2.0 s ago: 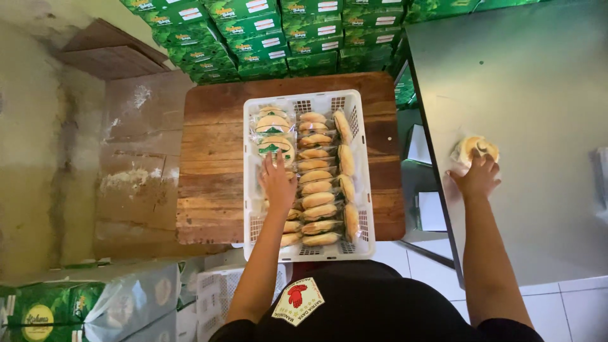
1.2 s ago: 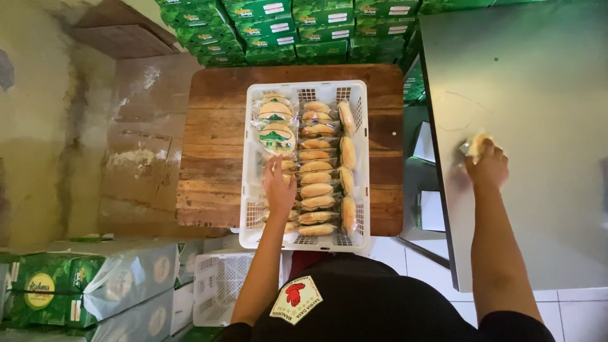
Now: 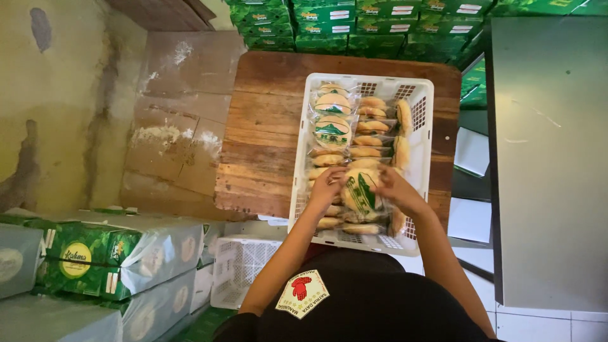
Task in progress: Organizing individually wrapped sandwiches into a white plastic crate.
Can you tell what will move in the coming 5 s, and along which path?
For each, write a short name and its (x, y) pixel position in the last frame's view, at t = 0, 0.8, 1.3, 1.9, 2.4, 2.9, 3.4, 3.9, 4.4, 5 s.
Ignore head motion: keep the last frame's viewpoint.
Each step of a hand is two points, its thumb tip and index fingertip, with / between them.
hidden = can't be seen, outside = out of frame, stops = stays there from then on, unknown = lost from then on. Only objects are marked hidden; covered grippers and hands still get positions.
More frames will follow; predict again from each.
white plastic crate: (363, 161) (363, 161) (363, 161) (363, 161) (363, 161) (363, 161) (363, 161) (348, 161) stops
wrapped round sandwich: (362, 188) (334, 148) (328, 145) (315, 146) stops
left hand: (346, 179)/(345, 169) (318, 165)/(313, 159) (318, 164)/(309, 161) (323, 164)/(316, 157) (327, 166)/(311, 165) (325, 163)/(314, 161) (324, 162)/(314, 153) (340, 152)/(329, 127) (292, 156)/(288, 152) (296, 159)/(293, 158)
right hand: (367, 193)/(374, 165) (357, 140)/(359, 138) (347, 139)/(354, 127) (357, 106)/(362, 102) (349, 91)/(348, 98) (350, 110)/(348, 109) (372, 155)/(370, 146) (395, 194)/(408, 169) (397, 193)/(405, 168) (391, 191)/(406, 166)

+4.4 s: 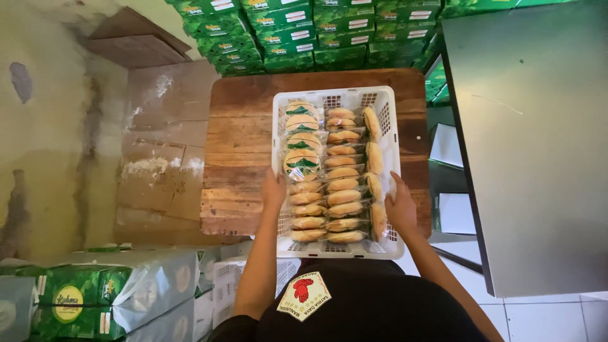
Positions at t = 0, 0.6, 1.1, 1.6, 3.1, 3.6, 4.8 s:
white plastic crate: (337, 172) (328, 175) (324, 173) (320, 173) (318, 168) (324, 169) (334, 174)
left hand: (281, 173)/(276, 170) (285, 175)/(283, 174) (281, 174)/(277, 170) (319, 181)/(321, 165) (301, 124)/(294, 104) (307, 201)/(312, 180) (315, 193)/(310, 178)
right hand: (388, 197)/(391, 171) (381, 196)/(392, 169) (382, 190)/(395, 179) (380, 189)/(398, 182) (381, 187)/(397, 185) (384, 189)/(400, 184) (390, 191)/(398, 190)

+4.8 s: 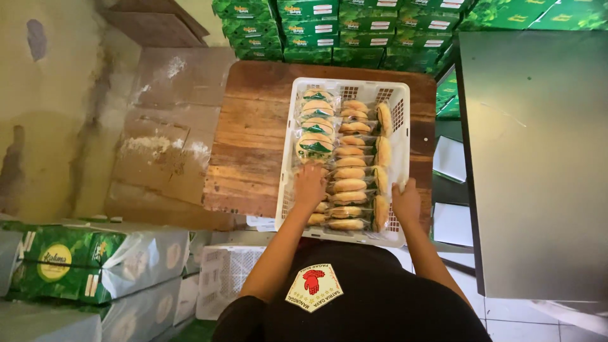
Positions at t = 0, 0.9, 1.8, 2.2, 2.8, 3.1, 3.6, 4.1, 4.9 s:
white plastic crate: (345, 160) (349, 159) (350, 167) (352, 164) (349, 164) (350, 166) (349, 158) (348, 162) (356, 155)
wrapped round sandwich: hidden hidden (567, 152) (567, 152) (567, 152) (567, 152) (567, 152) (567, 152) (557, 125)
left hand: (322, 179)/(319, 165) (341, 155)/(343, 143) (348, 106)/(359, 116) (359, 128)/(358, 111) (328, 114)/(325, 96) (309, 112)/(300, 94) (289, 159)/(288, 166) (288, 183)/(287, 193) (290, 182)/(288, 190)
right hand: (396, 186)/(404, 186) (397, 186)/(406, 187) (400, 191)/(408, 191) (402, 187)/(409, 188) (398, 188)/(407, 191) (398, 188)/(406, 192) (399, 188)/(405, 188) (521, 174)/(529, 169) (582, 138)/(573, 130)

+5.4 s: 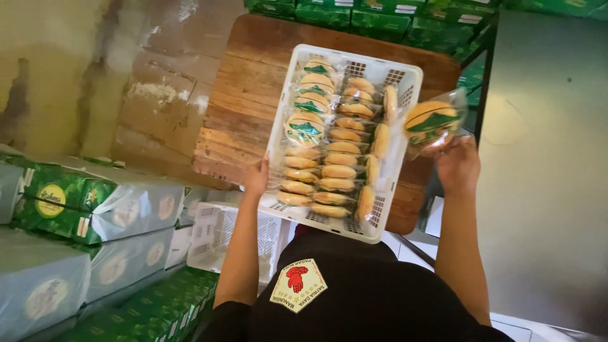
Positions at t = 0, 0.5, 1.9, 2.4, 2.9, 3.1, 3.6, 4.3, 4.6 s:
wrapped round sandwich: (432, 123) (320, 128) (297, 150) (302, 142) (297, 142) (300, 144) (299, 145) (293, 147) (292, 145)
right hand: (468, 137)/(461, 146) (342, 143)/(345, 149) (288, 161)/(305, 151) (297, 154)/(322, 146) (296, 153)/(317, 146) (302, 153)/(317, 146) (303, 147)/(315, 144) (309, 141)/(319, 139) (307, 146)/(317, 138)

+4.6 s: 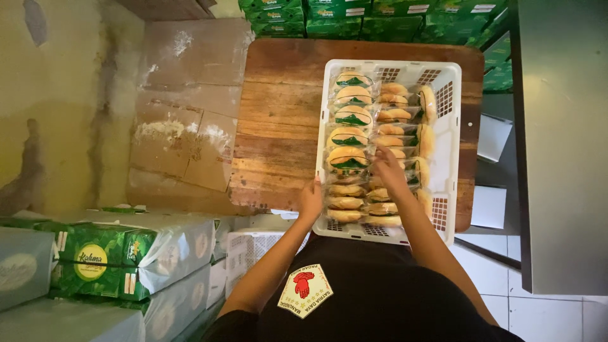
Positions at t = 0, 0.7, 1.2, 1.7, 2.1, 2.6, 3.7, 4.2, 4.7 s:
wrapped round sandwich: hidden hidden hidden outside outside outside (528, 135) (406, 214) (347, 185)
left hand: (318, 179)/(322, 183) (318, 179)/(320, 183) (318, 179)/(321, 183) (319, 180)/(321, 183) (321, 180)/(313, 182) (324, 179)/(312, 184) stops
right hand: (370, 159)/(375, 148) (341, 195)/(333, 188) (342, 191)/(337, 183) (418, 180)/(404, 172) (545, 164)/(536, 158) outside (580, 133)/(589, 120) (419, 205)/(411, 202) (361, 189)/(362, 170)

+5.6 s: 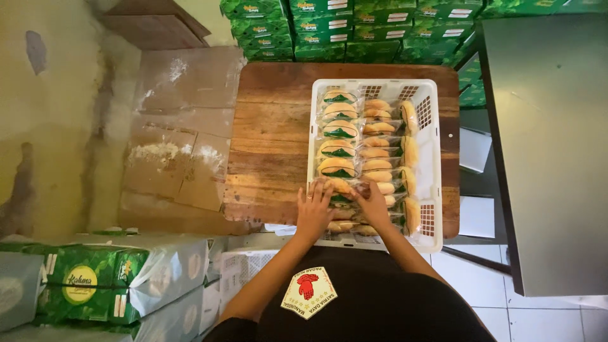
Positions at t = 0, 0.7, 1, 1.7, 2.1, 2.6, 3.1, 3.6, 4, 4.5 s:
left hand: (335, 210)/(332, 184) (340, 209)/(332, 185) (335, 204)/(325, 183) stops
right hand: (348, 192)/(359, 186) (423, 190)/(446, 178) (424, 196)/(435, 193) (427, 195)/(435, 194) stops

